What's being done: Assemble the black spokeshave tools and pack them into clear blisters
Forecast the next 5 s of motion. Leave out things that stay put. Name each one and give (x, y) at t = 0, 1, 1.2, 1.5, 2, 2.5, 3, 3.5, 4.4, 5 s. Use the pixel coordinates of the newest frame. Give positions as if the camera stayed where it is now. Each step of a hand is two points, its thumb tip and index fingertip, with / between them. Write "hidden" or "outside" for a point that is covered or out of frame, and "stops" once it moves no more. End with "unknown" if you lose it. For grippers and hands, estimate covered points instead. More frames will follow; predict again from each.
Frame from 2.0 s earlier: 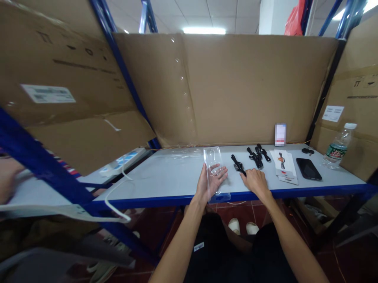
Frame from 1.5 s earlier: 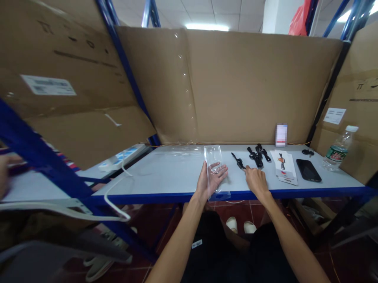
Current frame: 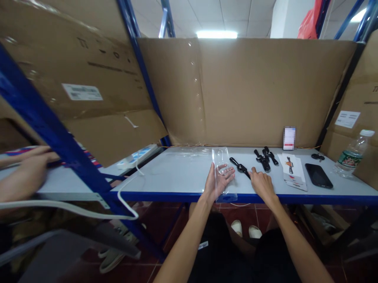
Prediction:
black spokeshave: (241, 168) (245, 168) (252, 166) (254, 166) (239, 169) (245, 166) (242, 163) (240, 164) (247, 171) (247, 171)
right hand: (250, 174)/(253, 173) (250, 175)/(255, 170) (252, 174)/(258, 171) (249, 175)/(256, 171) (252, 175)/(254, 172) (246, 176)/(249, 171) (247, 177)/(249, 177) (250, 163)/(247, 164) (252, 177)/(256, 177) (251, 177)/(255, 180)

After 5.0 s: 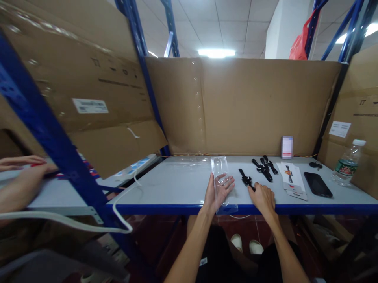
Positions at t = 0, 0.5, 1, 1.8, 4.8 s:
black spokeshave: (246, 180) (247, 181) (247, 180) (249, 178) (227, 184)
left hand: (214, 173)/(224, 175) (214, 173)/(224, 175) (214, 173)/(224, 175) (213, 172)/(225, 174) (221, 173)/(231, 175)
right hand: (251, 187)/(255, 190) (251, 187)/(254, 190) (251, 187)/(255, 189) (253, 187)/(256, 187) (229, 160)/(229, 162)

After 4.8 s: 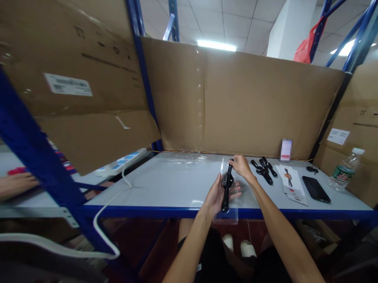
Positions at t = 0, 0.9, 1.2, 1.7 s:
left hand: (222, 174)/(232, 177) (216, 176)/(225, 173) stops
right hand: (230, 160)/(230, 163) (316, 196)/(311, 198) (292, 187)/(297, 185) (285, 182)/(293, 182)

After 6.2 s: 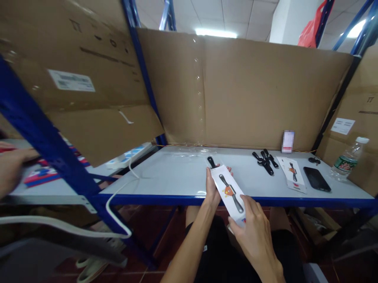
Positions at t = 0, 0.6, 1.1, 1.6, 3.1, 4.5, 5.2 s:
printed spokeshave backing card: (229, 193) (228, 191) (219, 174) (229, 178) (226, 156) stops
clear plastic blister: hidden hidden hidden hidden (194, 150) (237, 193) (238, 188)
left hand: (209, 167)/(221, 165) (210, 168)/(225, 166) (211, 167)/(223, 165) (221, 166)/(235, 171) (199, 157)/(203, 151) (233, 189)/(236, 191) (238, 168)/(236, 162)
right hand: (236, 217)/(239, 198) (247, 199)/(240, 191) (232, 177)/(229, 171) (234, 189)/(236, 197) (255, 179)/(251, 182) (247, 199)/(244, 207) (281, 199)/(279, 195)

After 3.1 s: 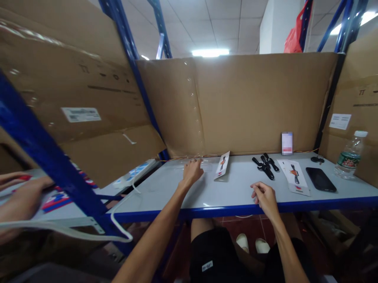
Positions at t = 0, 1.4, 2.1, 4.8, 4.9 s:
clear plastic blister: (194, 161) (235, 201) (237, 196) (230, 188) (229, 188)
left hand: (199, 168)/(202, 161) (231, 197)/(234, 199) (234, 175)/(234, 169) (223, 174)/(229, 169) (223, 174)/(228, 169)
right hand: (253, 185)/(250, 189) (244, 207)/(244, 215) (278, 204)/(279, 199) unknown

